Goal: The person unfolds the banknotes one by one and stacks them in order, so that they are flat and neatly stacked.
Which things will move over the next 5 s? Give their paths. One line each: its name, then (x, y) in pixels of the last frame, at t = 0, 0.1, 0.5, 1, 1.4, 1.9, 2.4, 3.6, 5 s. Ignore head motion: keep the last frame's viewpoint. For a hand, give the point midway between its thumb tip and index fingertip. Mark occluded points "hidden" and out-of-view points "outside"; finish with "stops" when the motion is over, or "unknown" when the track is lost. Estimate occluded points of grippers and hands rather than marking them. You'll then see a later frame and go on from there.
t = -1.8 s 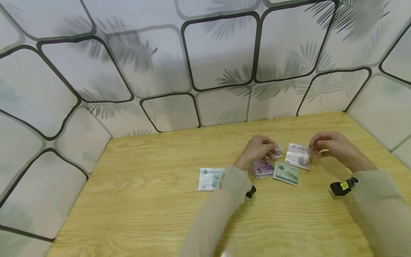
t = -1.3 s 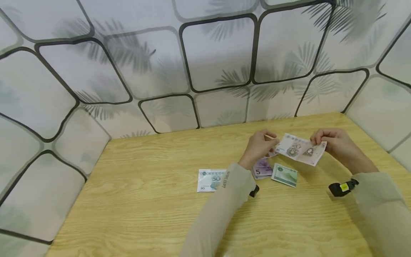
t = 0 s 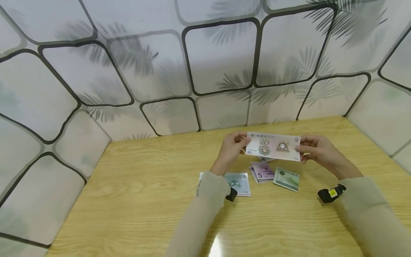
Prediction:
pink 20 banknote: (273, 147) (273, 146) (267, 149) (259, 152) (254, 154) (247, 154) (241, 157) (231, 162) (227, 172)
left hand: (250, 138) (249, 138) (241, 144) (233, 149) (229, 152) (223, 154) (216, 156) (207, 161) (204, 169)
right hand: (294, 147) (294, 147) (289, 148) (281, 150) (276, 149) (269, 150) (264, 153) (255, 159) (251, 168)

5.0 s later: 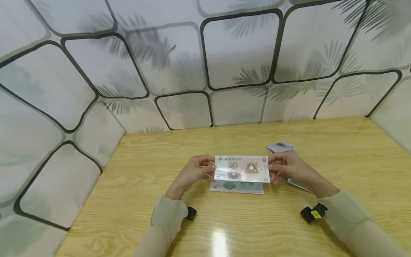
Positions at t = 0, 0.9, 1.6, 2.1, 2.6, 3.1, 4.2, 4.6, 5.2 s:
pink 20 banknote: (241, 169) (238, 178) (247, 182) stops
blue 10 banknote: (281, 148) (281, 148) (281, 148) (281, 148) (281, 148) (281, 148) (281, 153) (278, 134) (270, 132)
left hand: (217, 165) (216, 167) (208, 163) (225, 155) (244, 149) (261, 149) (268, 147) (265, 141) (248, 135)
right hand: (266, 167) (263, 168) (277, 155) (298, 150) (300, 148) (300, 148) (287, 144) (292, 135) (289, 135)

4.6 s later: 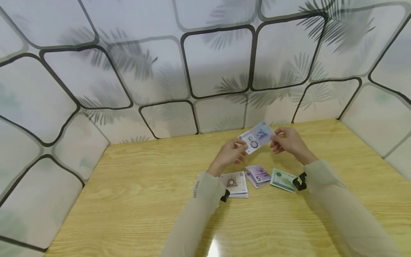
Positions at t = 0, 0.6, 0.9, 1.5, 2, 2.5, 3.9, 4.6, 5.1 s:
blue 10 banknote: (257, 138) (250, 136) (250, 138) (245, 144) (242, 146) (241, 147) (232, 156) (228, 164) (228, 167)
left hand: (247, 145) (231, 140) (230, 142) (224, 145) (220, 145) (218, 147) (210, 156) (206, 163) (204, 163)
right hand: (271, 138) (268, 138) (269, 139) (265, 141) (262, 143) (260, 145) (253, 154) (249, 160) (247, 158)

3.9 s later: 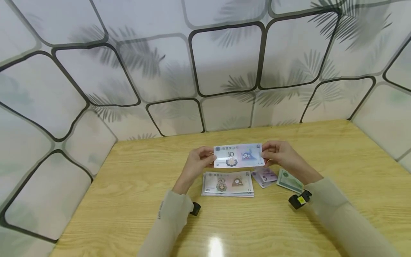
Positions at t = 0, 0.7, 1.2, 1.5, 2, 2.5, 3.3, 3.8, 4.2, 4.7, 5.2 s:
blue 10 banknote: (239, 156) (234, 163) (234, 166) (233, 168) (231, 170) (229, 175) (228, 180) (227, 181) (232, 184) stops
left hand: (216, 155) (212, 161) (210, 161) (210, 161) (208, 164) (208, 166) (209, 171) (209, 171) (215, 167) (226, 164) (237, 163)
right hand: (260, 154) (256, 160) (253, 157) (253, 159) (250, 162) (247, 167) (245, 170) (243, 171) (254, 161) (271, 158) (275, 160)

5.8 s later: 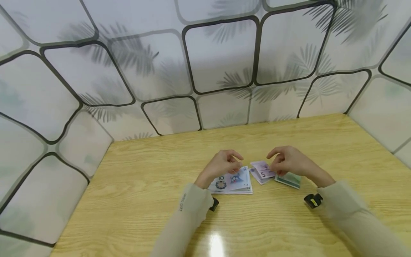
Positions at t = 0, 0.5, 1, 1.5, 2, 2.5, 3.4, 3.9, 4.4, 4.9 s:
purple 5 banknote: (263, 171) (263, 171) (259, 172) (263, 172) (264, 168) (269, 165) (260, 144) (252, 149) (244, 153) (235, 160)
left hand: (242, 162) (245, 165) (249, 167) (250, 166) (250, 166) (252, 165) (243, 153) (237, 158) (227, 159) (214, 160)
right hand: (268, 163) (261, 164) (256, 167) (256, 166) (259, 161) (272, 148) (274, 136) (266, 141) (265, 145) (257, 157)

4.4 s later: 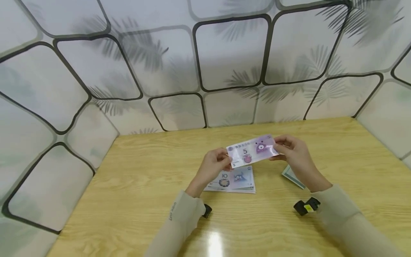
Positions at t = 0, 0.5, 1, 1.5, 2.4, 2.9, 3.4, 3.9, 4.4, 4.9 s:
purple 5 banknote: (252, 151) (243, 159) (238, 162) (234, 161) (231, 172) (230, 176) (230, 177) (229, 177) (234, 179) (234, 179)
left hand: (232, 158) (219, 158) (216, 163) (210, 162) (213, 169) (211, 172) (209, 173) (209, 171) (225, 160) (244, 159)
right hand: (271, 145) (263, 157) (259, 161) (255, 160) (250, 170) (248, 175) (248, 175) (251, 170) (271, 158) (288, 157)

